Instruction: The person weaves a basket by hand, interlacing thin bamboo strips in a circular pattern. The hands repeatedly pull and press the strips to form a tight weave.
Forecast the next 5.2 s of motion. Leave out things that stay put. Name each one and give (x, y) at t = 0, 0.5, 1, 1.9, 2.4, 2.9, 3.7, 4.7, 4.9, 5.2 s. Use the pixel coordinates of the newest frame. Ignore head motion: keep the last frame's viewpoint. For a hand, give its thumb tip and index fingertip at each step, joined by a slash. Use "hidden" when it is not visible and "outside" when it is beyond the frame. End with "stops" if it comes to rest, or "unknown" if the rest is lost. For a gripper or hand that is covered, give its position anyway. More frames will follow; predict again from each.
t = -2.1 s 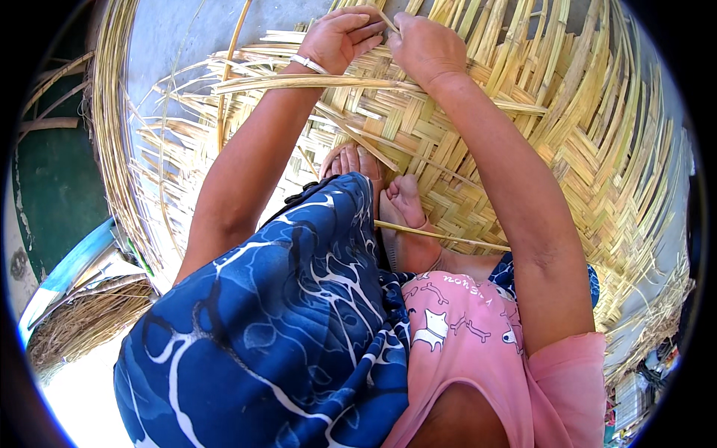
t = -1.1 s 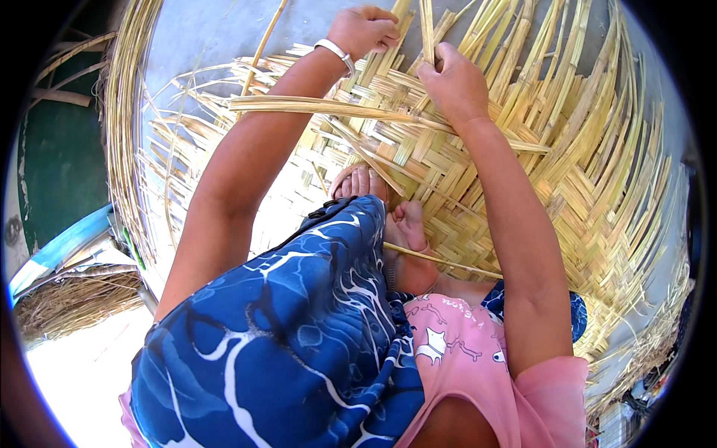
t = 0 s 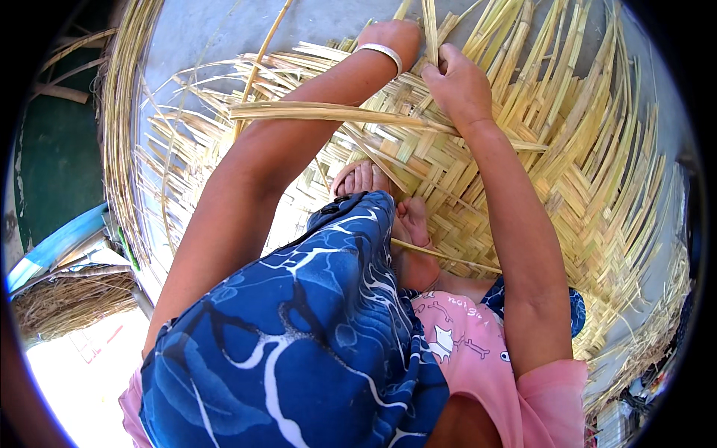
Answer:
long flat bamboo strip: (383, 118) (383, 118) (383, 118) (383, 118) (383, 118) (383, 118) (383, 118) (413, 74) (425, 73) (421, 70)
left hand: (411, 45)/(405, 39) (410, 36)/(402, 30) (403, 44)/(397, 37) (418, 61)/(402, 52) (415, 61)/(411, 52) (414, 59)/(413, 53) (390, 55)/(366, 47) (447, 78)/(448, 79) (443, 70)/(448, 73) (469, 95)/(471, 91)
right hand: (430, 65)/(437, 66) (428, 64)/(437, 66) (428, 65)/(437, 66) (427, 64)/(435, 63) (430, 63)/(439, 61) (428, 71)/(425, 61) (432, 73)/(422, 61) (483, 104)/(479, 103) (491, 104)/(487, 102) (496, 105)/(491, 103)

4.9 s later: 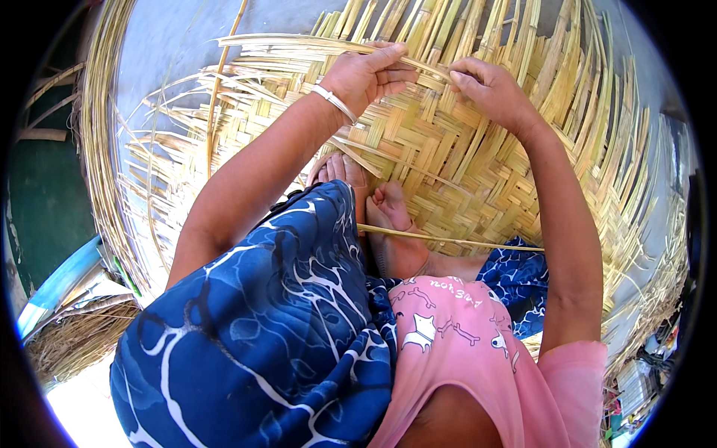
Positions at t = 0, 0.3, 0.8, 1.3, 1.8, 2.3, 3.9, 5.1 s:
long flat bamboo strip: (375, 53) (374, 50) (377, 78) (378, 87) (388, 85) (392, 82) (392, 87) (410, 91)
left hand: (400, 48)/(407, 51) (430, 69)/(433, 66) (420, 83)/(424, 90) (419, 88)/(422, 97) (417, 85)/(421, 99) (412, 80)/(420, 96) (403, 82)/(415, 91) (398, 81)/(410, 90)
right hand: (455, 75)/(452, 75) (461, 75)/(457, 75) (456, 92)/(455, 87) (454, 115)/(454, 101) (455, 118)/(453, 99) (499, 145)/(506, 117) unknown

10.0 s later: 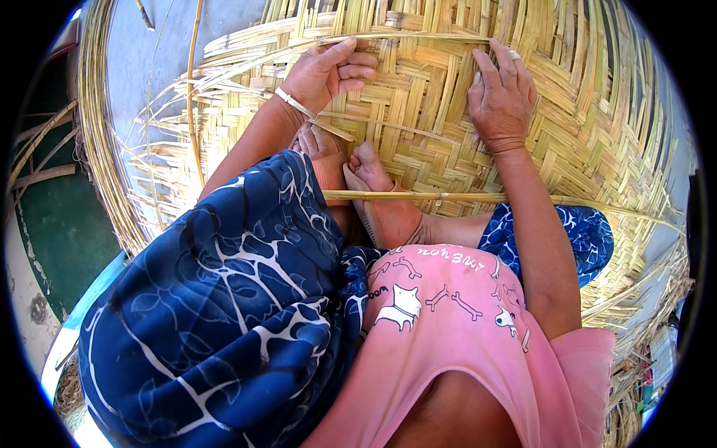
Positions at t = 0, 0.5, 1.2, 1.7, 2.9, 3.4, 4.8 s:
long flat bamboo strip: (338, 39) (333, 36) (326, 31) (312, 29) outside outside outside

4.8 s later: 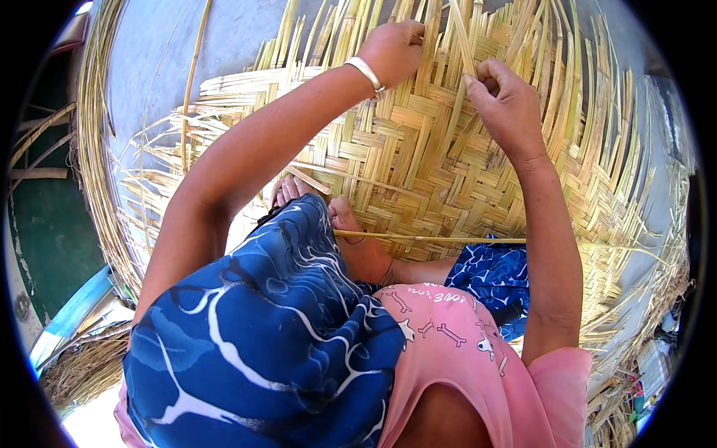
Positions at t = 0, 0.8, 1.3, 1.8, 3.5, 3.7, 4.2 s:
long flat bamboo strip: (457, 17) (479, 16) (339, 52) (308, 53) (380, 67) (382, 66) (286, 50)
left hand: (424, 47)/(422, 28) (449, 66)/(442, 56) (391, 75)/(395, 67) (403, 55)/(379, 55) (386, 60)/(372, 55) (390, 69)/(372, 66) (414, 69)/(411, 56)
right hand: (472, 81)/(481, 85) (467, 77)/(468, 75) (476, 97)/(468, 80) (471, 121)/(465, 95) (515, 100)/(511, 89) (515, 101)/(510, 91) (461, 137)/(452, 115)

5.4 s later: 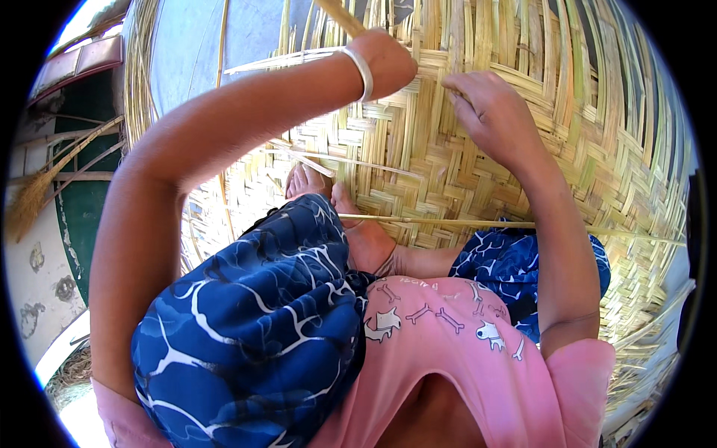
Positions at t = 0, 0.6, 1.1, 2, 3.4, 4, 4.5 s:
long flat bamboo strip: (325, 53) (335, 52) (343, 52) (352, 49) stops
short thin bamboo strip: hidden hidden hidden hidden (426, 93) (431, 109) (465, 82)
left hand: (389, 69)/(384, 68) (386, 74)/(385, 71) (394, 71)/(388, 68) (381, 48)/(369, 48) (386, 99)/(385, 90) (375, 111)/(382, 109) (391, 109)/(391, 104)
right hand: (460, 98)/(452, 82) (454, 96)/(450, 84) (454, 94)/(451, 83) (455, 92)/(451, 82) (462, 109)/(456, 94) (468, 116)/(454, 101) (474, 74)/(465, 57)

